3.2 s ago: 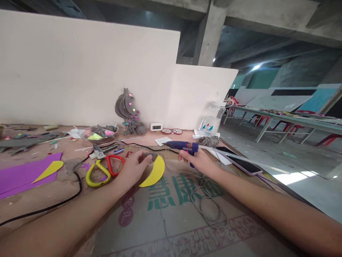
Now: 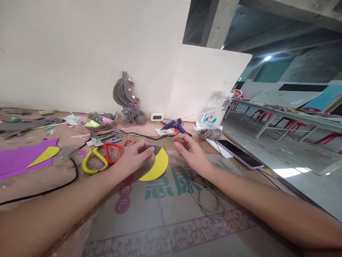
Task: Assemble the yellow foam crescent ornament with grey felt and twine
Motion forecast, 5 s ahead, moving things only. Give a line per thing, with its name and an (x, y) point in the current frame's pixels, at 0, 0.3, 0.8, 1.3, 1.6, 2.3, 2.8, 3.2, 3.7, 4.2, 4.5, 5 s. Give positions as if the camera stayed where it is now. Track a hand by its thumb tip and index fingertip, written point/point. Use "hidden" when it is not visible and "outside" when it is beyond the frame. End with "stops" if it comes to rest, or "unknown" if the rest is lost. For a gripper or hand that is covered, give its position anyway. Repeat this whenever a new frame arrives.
blue hot glue gun: (175, 125) (175, 125) (175, 125) (175, 125) (175, 125) (175, 125) (175, 125) (175, 123) (182, 112) (176, 152) (175, 154) (175, 154)
yellow foam crescent with grey felt: (159, 164) (159, 163) (165, 150) (168, 144) (170, 142) (159, 136) (164, 142) (165, 144) (161, 141) stops
left hand: (156, 148)/(154, 150) (154, 147)/(154, 146) (155, 146)/(152, 157) (152, 146)/(151, 151) (153, 146)/(151, 152) (148, 141)/(144, 150) (151, 143)/(146, 153) stops
right hand: (173, 144)/(172, 143) (166, 157)/(167, 158) (174, 155)/(173, 157) (178, 144)/(178, 142) (172, 146)/(174, 151) (169, 159)/(162, 153) (184, 131)/(186, 123) (174, 131)/(177, 130) (180, 123)/(179, 123) (175, 160)/(177, 159) stops

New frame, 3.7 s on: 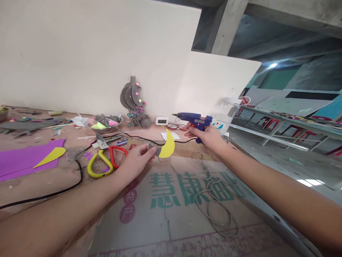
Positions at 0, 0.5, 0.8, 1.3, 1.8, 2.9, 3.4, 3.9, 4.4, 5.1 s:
blue hot glue gun: (194, 120) (190, 162) (187, 163) (187, 164) (187, 164) (187, 162) (188, 160) (189, 159) (189, 158) (203, 142)
right hand: (188, 129)/(186, 129) (183, 168)/(184, 167) (181, 169)/(186, 167) (180, 169)/(186, 168) (180, 170)/(188, 169) (181, 167)/(183, 165) (181, 165)/(185, 164) (181, 163)/(186, 163) (182, 163)/(185, 161) (198, 144)/(192, 154)

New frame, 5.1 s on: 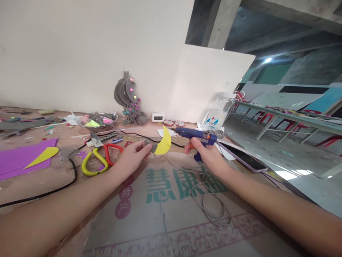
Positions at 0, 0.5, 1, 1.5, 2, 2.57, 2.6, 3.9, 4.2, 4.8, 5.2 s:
blue hot glue gun: (197, 136) (181, 121) (176, 125) stops
yellow foam crescent with grey felt: (164, 144) (167, 149) (166, 146) (163, 142) (164, 142) (165, 142) (166, 143) (163, 142) (165, 148) (167, 152) (168, 153)
loose length of grey twine: (209, 200) (209, 200) (209, 200) (209, 200) (212, 206) (212, 198) (212, 199) (214, 212) (215, 211) (211, 204) (211, 203)
left hand: (152, 145)/(146, 155) (156, 148)/(147, 158) (155, 146)/(147, 156) (152, 142)/(148, 154) (153, 146)/(148, 155) (153, 145)/(150, 155) (154, 145)/(150, 155) (153, 154)/(159, 144) (159, 159)/(159, 150) stops
right hand: (192, 138)/(187, 149) (178, 125)/(181, 125) (176, 130)/(180, 131) (166, 162)/(162, 154) (156, 171)/(159, 173) (175, 138)/(174, 144) (173, 140)/(173, 147) (160, 170)/(160, 176) (167, 160)/(161, 162) (176, 138)/(173, 142) (176, 138)/(174, 141)

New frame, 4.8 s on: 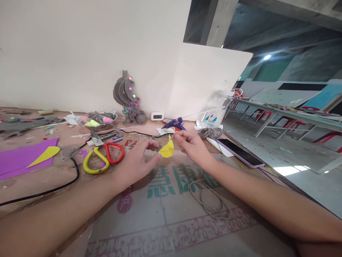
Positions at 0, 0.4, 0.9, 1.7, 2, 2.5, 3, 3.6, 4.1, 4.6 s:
yellow foam crescent with grey felt: (167, 149) (167, 150) (165, 152) (161, 152) (163, 154) (166, 155) (167, 158) (168, 160) stops
left hand: (158, 154)/(158, 148) (158, 154)/(159, 149) (154, 150)/(157, 148) (151, 143)/(150, 139) (152, 144)/(153, 140) (153, 145)/(154, 141) (154, 147)/(155, 141) (154, 148)/(156, 143) stops
right hand: (175, 135)/(173, 139) (175, 135)/(173, 139) (173, 143)/(171, 147) (173, 141)/(172, 146) (175, 137)/(174, 141) (171, 143)/(163, 138) (165, 147)/(161, 150) (167, 149)/(161, 149) (169, 146)/(165, 146) (165, 153)/(166, 156)

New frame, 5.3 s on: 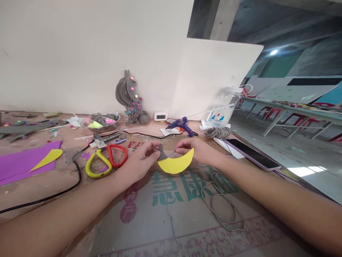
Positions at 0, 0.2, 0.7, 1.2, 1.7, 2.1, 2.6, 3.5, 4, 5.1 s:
yellow foam crescent with grey felt: (175, 164) (172, 154) (174, 145) (172, 146) (172, 144) (173, 145) (167, 157) (163, 172) stops
left hand: (161, 151)/(162, 147) (159, 147)/(158, 144) (163, 150)/(160, 149) (164, 154)/(165, 157) (163, 154)/(166, 154) (162, 153)/(164, 154) (159, 145)/(157, 154) (160, 149)/(157, 157) (160, 149)/(159, 157) (163, 151)/(161, 157)
right hand: (175, 151)/(177, 153) (187, 131)/(186, 127) (173, 148)/(174, 152) (172, 150)/(173, 155) (173, 149)/(174, 155) (173, 150)/(174, 156) (176, 158)/(173, 157) (176, 149)/(172, 147) (176, 151)/(171, 148) (171, 157)/(172, 163)

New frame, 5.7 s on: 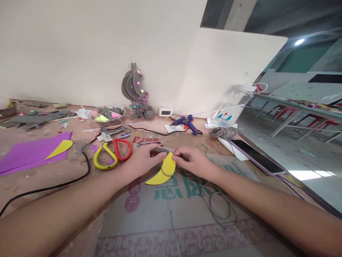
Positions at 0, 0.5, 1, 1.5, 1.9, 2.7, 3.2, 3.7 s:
small thread snips: (150, 143) (150, 143) (150, 143) (150, 143) (146, 144) (187, 149) (183, 154) (180, 151)
left hand: (166, 153)/(165, 153) (166, 150)/(163, 158) (168, 155)/(166, 160) (169, 154)/(168, 160) (169, 153)/(167, 160) (167, 151)/(164, 160) stops
right hand: (174, 157)/(174, 162) (172, 159)/(172, 163) (175, 155)/(175, 163) (174, 142)/(167, 137) (153, 146)/(148, 146) (172, 151)/(173, 156) (170, 155)/(172, 159) (182, 154)/(173, 145)

